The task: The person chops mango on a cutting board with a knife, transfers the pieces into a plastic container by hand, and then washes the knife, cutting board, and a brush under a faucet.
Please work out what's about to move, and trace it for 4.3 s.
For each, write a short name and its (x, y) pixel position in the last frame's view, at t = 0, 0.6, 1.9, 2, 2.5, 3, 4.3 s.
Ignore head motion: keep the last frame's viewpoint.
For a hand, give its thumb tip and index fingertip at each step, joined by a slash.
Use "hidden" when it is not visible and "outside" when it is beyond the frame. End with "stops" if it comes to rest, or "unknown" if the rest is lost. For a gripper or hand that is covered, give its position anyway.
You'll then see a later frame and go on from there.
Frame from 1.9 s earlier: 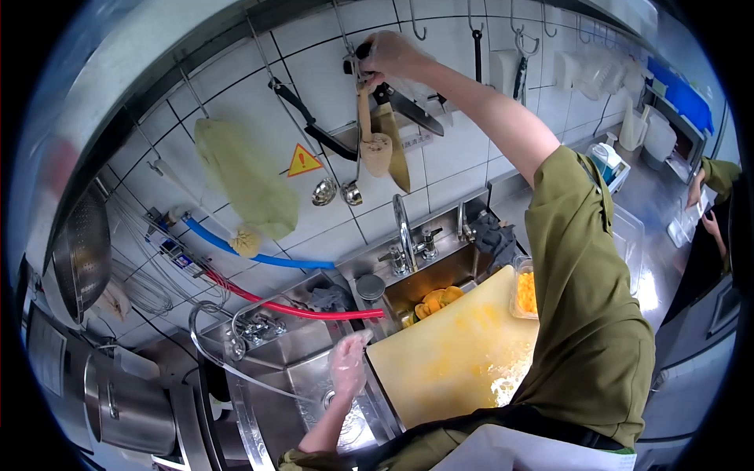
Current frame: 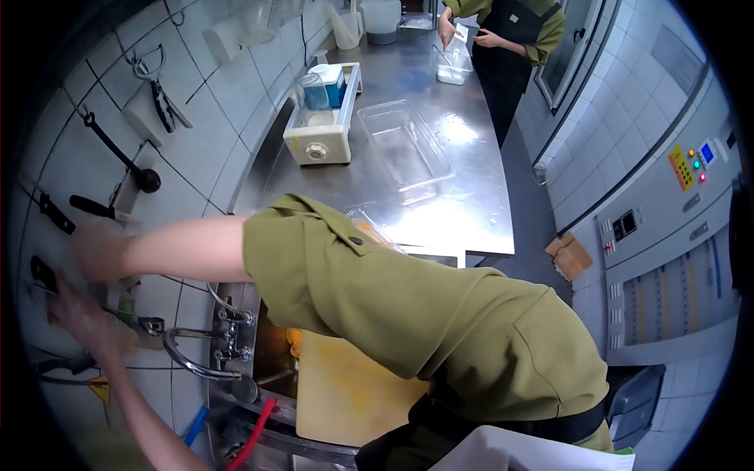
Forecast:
yellow cutting board: (348, 389) (348, 389) (381, 362) (375, 363) (332, 453) outside outside
black-handled chef's knife: (77, 297) hidden (109, 321) stops
left hand: (75, 291)/(58, 271) (136, 345)/(121, 325) (299, 355)/(293, 377) (290, 361)/(287, 385) (249, 451)/(247, 466) unknown
right hand: (100, 268)/(101, 260) (366, 369)/(367, 359) (433, 341)/(429, 346) (424, 344)/(427, 352) (395, 414)/(402, 428) outside outside

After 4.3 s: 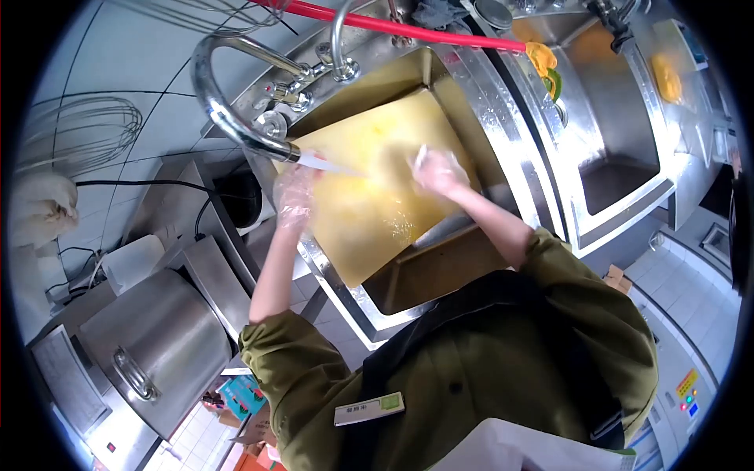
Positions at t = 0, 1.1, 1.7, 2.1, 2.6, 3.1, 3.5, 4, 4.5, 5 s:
yellow cutting board: (371, 183) (387, 193) (387, 193) (387, 193) (376, 195) (386, 177) (373, 184) (371, 182) (371, 181) (361, 183)
white long-handled scrub brush: outside outside outside outside hidden (359, 108) (428, 170) (395, 167) (360, 186) (444, 151)
left hand: (305, 161)/(310, 154) (201, 126)/(210, 107) (281, 146)/(290, 144) (271, 156)/(292, 139) (300, 257)/(290, 247) (302, 201)/(314, 196) (318, 200)/(313, 191) (315, 204)/(317, 194) (316, 204)/(301, 193) (308, 204)/(297, 192)
right hand: (412, 164)/(420, 162) (351, 59)/(352, 59) (336, 172)/(344, 179) (363, 128)/(381, 133) unknown

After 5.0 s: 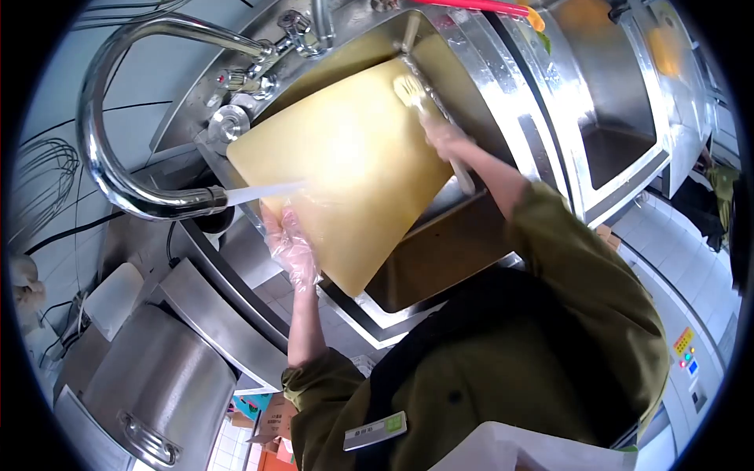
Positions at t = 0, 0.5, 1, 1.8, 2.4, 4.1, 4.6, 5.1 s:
yellow cutting board: (344, 171) (345, 180) (348, 169) (354, 178) (321, 244) (359, 163) stops
white long-handled scrub brush: (431, 124) (416, 98) (369, 150) (419, 157) (478, 152) (458, 245) (445, 230) (471, 203)
left hand: (289, 211)/(273, 198) (290, 219)/(278, 206) (289, 212)/(273, 199) (326, 220)/(321, 211) (232, 368)/(229, 352) (248, 247)/(272, 246) stops
right hand: (411, 142)/(414, 137) (404, 90)/(400, 76) (380, 129)/(376, 126) (405, 148)/(410, 147) (448, 141)/(455, 136) (451, 222)/(459, 210) (452, 223)/(451, 222) (435, 180)/(426, 173)

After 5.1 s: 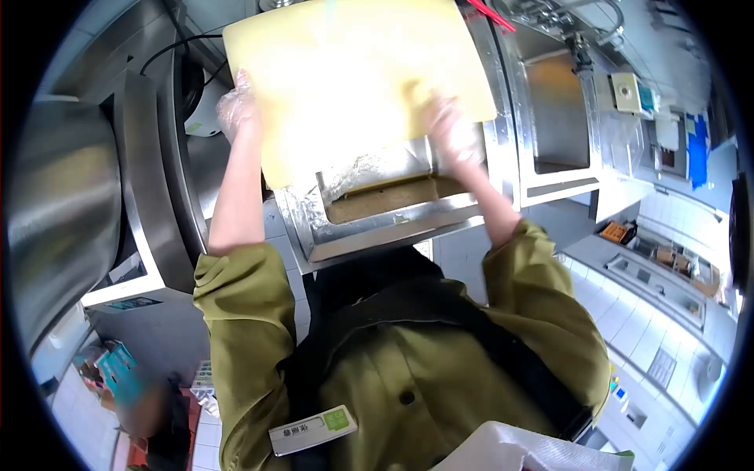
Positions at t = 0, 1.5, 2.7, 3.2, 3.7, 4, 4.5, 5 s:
yellow cutting board: (351, 80) (360, 80) (352, 89) (363, 80) (367, 80) (340, 84) (348, 74) (333, 163)
white long-handled scrub brush: (445, 127) (447, 124) (327, 189) (369, 182) (485, 73) (452, 61) (469, 115) (463, 122)
left hand: (245, 71)/(252, 99) (248, 61)/(244, 91) (243, 74)/(242, 80) (254, 79)/(247, 85) (234, 77)/(238, 104) (190, 105)/(202, 138) (124, 159)/(137, 170) (77, 169)/(83, 141)
right hand: (424, 97)/(422, 85) (429, 82)/(428, 58) (306, 173)/(308, 154) (356, 161)/(358, 141) (469, 54)/(480, 46) (433, 27)/(425, 37) (496, 59)/(477, 75) (456, 91)/(443, 95)

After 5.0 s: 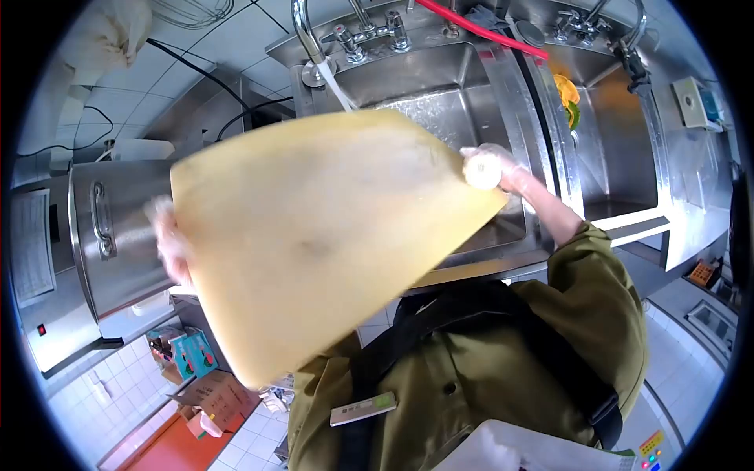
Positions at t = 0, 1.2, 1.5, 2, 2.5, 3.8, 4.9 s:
yellow cutting board: (318, 233) (380, 152) (383, 149) (381, 157) (386, 171) (382, 146) (403, 115)
white long-handled scrub brush: (485, 174) (416, 123) (385, 152) (440, 150) (464, 137) (467, 186) (402, 174)
left hand: (166, 236)/(167, 229) (351, 165)/(345, 160) (348, 167)/(342, 164) (353, 180)/(350, 176) (353, 164)/(351, 165) (370, 114)/(365, 115) (341, 91)/(363, 92)
right hand: (475, 142)/(465, 148) (392, 115)/(395, 111) (400, 127)/(405, 127) (420, 118)/(420, 115) (462, 126)/(461, 127) (457, 150)/(461, 146) (385, 167)/(388, 136)

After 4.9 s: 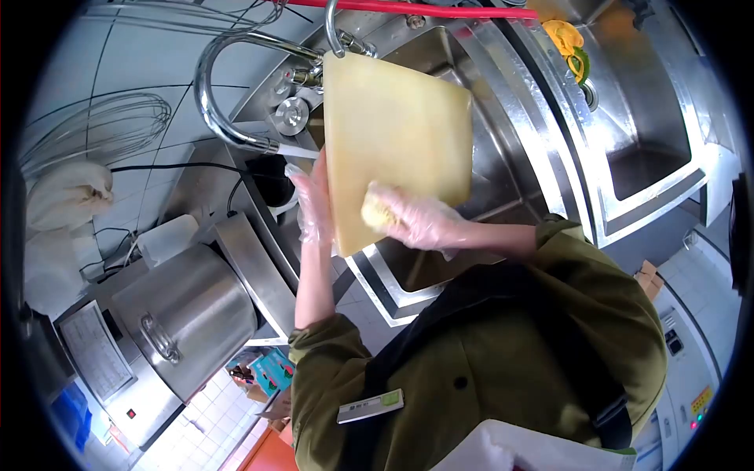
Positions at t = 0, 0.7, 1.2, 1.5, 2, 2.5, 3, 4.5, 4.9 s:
yellow cutting board: (391, 147) (394, 155) (387, 170) (401, 173) (407, 192) (407, 183) (402, 183) (477, 224) (585, 375)
white long-handled scrub brush: (406, 224) (407, 120) (431, 166) (376, 197) (347, 169) outside hidden hidden hidden
left hand: (310, 169)/(338, 145) (344, 196)/(343, 183) (339, 212)/(327, 203) (336, 207)/(324, 206) (306, 160)/(309, 146) (334, 176)/(324, 165) (348, 209)/(332, 203) (408, 263)/(389, 258) (444, 428)/(400, 404)
right hand: (386, 223)/(381, 185) (404, 105)/(404, 98) (415, 127)/(416, 126) (341, 147)/(339, 158) (320, 158)/(313, 157) outside unknown

